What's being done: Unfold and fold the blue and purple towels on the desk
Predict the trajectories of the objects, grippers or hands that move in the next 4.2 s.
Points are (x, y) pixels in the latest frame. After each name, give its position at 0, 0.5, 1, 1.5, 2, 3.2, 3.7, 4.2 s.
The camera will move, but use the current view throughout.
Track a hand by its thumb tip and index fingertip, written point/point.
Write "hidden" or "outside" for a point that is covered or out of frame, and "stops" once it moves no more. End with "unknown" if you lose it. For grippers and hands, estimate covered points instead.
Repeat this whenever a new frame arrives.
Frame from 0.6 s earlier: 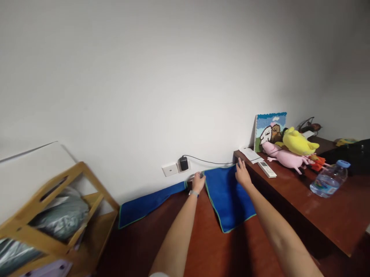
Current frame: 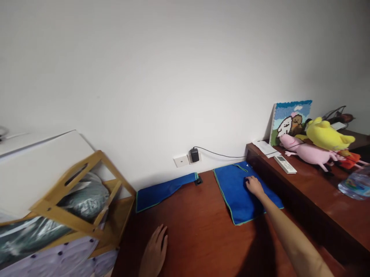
blue towel with green edging: (163, 191) (163, 191) (163, 194) (160, 203) outside hidden outside hidden
left hand: (166, 236)/(170, 228) (165, 237)/(168, 229) (167, 240)/(171, 230) (153, 237)/(160, 229) outside outside unknown
right hand: (248, 181)/(246, 179) (236, 172)/(234, 169) (167, 206)/(168, 205) (152, 210)/(152, 212) outside outside/(239, 271) outside (347, 267)/(323, 238)

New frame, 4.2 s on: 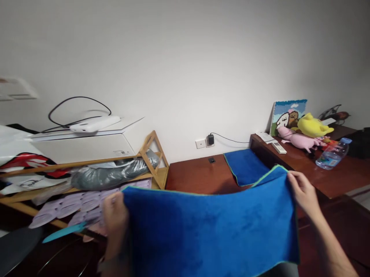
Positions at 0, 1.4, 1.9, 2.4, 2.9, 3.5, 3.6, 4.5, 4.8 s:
blue towel with green edging: (211, 231) (210, 215) (210, 215) (210, 212) stops
left hand: (121, 191)/(120, 195) (169, 189)/(170, 191) (184, 189)/(185, 184) (185, 191)/(184, 185) (187, 188)/(186, 182) (177, 193)/(176, 186) (175, 194)/(174, 188) (192, 210)/(192, 198) (191, 210)/(192, 199)
right hand: (288, 175)/(285, 174) (245, 170)/(245, 172) (232, 177)/(230, 174) (224, 178)/(223, 176) (245, 166)/(242, 167) (236, 172)/(233, 172) (235, 175)/(232, 174) (219, 205)/(217, 194) (219, 205)/(217, 195)

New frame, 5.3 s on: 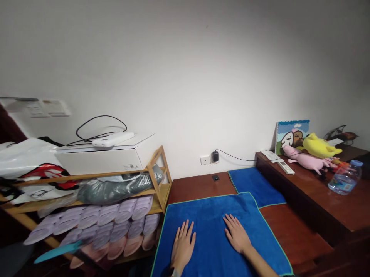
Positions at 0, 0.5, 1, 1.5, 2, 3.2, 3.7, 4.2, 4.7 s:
left hand: (194, 233)/(194, 221) (195, 233)/(195, 221) (193, 233)/(194, 221) (193, 232)/(198, 224) (204, 241)/(213, 230) (149, 263)/(159, 244) (181, 210)/(184, 206) (241, 230)/(241, 228) (303, 272)/(304, 274)
right hand: (224, 231)/(222, 218) (224, 231)/(223, 218) (225, 230)/(222, 218) (240, 221)/(236, 218) (233, 237)/(227, 231) (278, 237)/(269, 231) (232, 196)/(229, 197) (248, 192)/(247, 190) (249, 187)/(247, 187)

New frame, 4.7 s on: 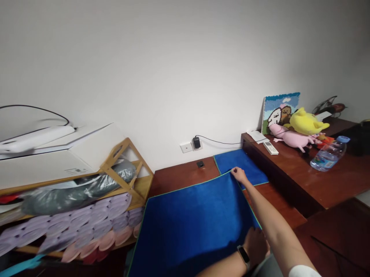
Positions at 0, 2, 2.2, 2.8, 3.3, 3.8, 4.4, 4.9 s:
blue towel with green edging: (194, 223) (148, 260) (134, 257) (153, 262) (179, 236) stops
left hand: (275, 249)/(277, 250) outside outside outside/(24, 276) (147, 210)/(146, 210) (163, 250)/(162, 234) (169, 245)/(170, 229) (169, 212)/(177, 206)
right hand: (232, 172)/(231, 172) (160, 186)/(166, 185) (183, 184)/(186, 184) (232, 210)/(229, 210) (208, 188)/(209, 186) (225, 232)/(228, 221) (218, 236)/(217, 224) (201, 201)/(199, 199)

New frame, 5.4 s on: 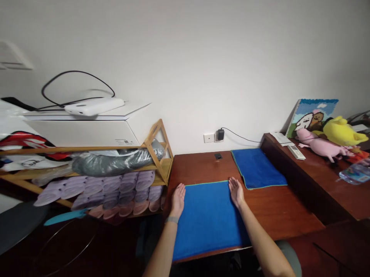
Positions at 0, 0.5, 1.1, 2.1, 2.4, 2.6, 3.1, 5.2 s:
left hand: (180, 188)/(181, 183) (188, 184)/(190, 179) (188, 183)/(191, 179) (168, 199)/(172, 191) (196, 203)/(201, 197) (185, 208)/(188, 201) (181, 219)/(185, 212) (179, 242)/(170, 245)
right hand: (236, 180)/(232, 178) (233, 176)/(229, 177) (218, 178)/(215, 179) (239, 185)/(235, 184) (213, 200)/(209, 196) (237, 199)/(232, 196) (238, 208)/(233, 204) (249, 223)/(246, 218)

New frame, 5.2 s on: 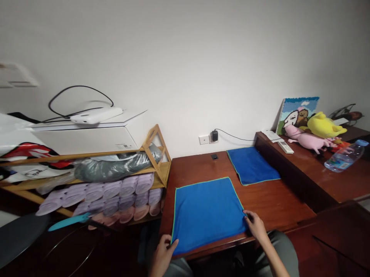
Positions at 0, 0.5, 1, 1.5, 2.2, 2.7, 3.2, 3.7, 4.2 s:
left hand: (179, 238)/(171, 243) (186, 217)/(185, 210) (193, 206)/(191, 197) (195, 194)/(193, 186) (196, 197)/(193, 188) (193, 193)/(191, 185) (189, 192)/(186, 184) (204, 191)/(202, 183) (191, 192)/(188, 184)
right hand: (245, 216)/(242, 212) (229, 208)/(226, 202) (221, 197)/(222, 189) (214, 189)/(214, 181) (217, 190)/(219, 181) (215, 188)/(217, 179) (222, 184)/(223, 177) (207, 189)/(208, 180) (221, 185)/(223, 177)

